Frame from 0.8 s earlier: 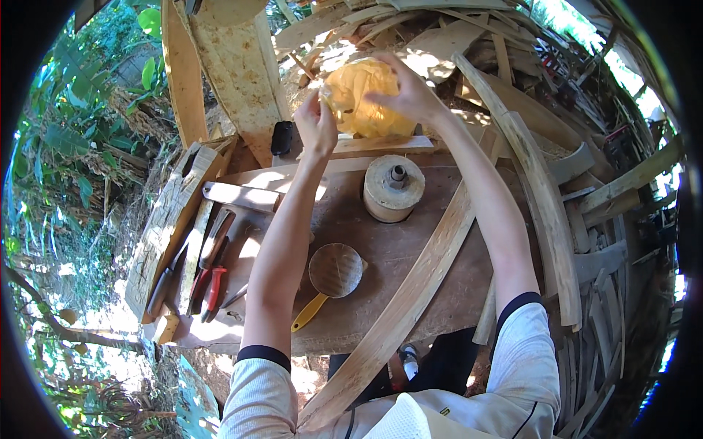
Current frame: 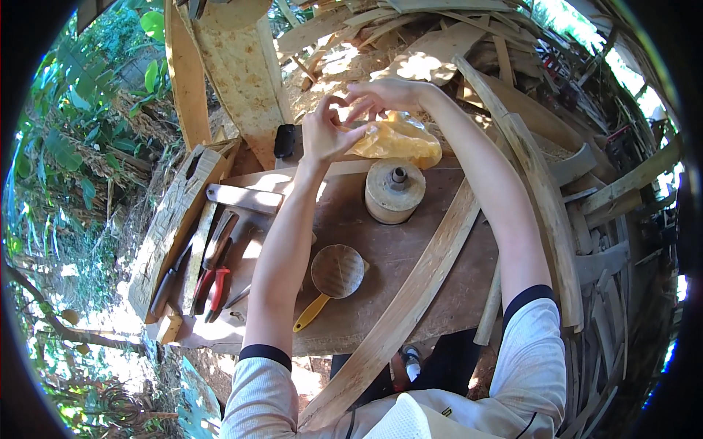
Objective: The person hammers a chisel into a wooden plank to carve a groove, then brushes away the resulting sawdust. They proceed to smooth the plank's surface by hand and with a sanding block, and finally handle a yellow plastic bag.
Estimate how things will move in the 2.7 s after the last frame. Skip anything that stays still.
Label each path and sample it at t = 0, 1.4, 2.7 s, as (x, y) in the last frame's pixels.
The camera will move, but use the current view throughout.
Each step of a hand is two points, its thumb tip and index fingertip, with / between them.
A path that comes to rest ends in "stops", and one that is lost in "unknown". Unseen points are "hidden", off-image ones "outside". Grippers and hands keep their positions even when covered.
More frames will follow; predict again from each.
left hand: (372, 124)/(348, 103) (387, 138)/(374, 151) (388, 139)/(380, 150)
right hand: (349, 92)/(343, 113) (387, 123)/(387, 120) (388, 135)/(387, 128)

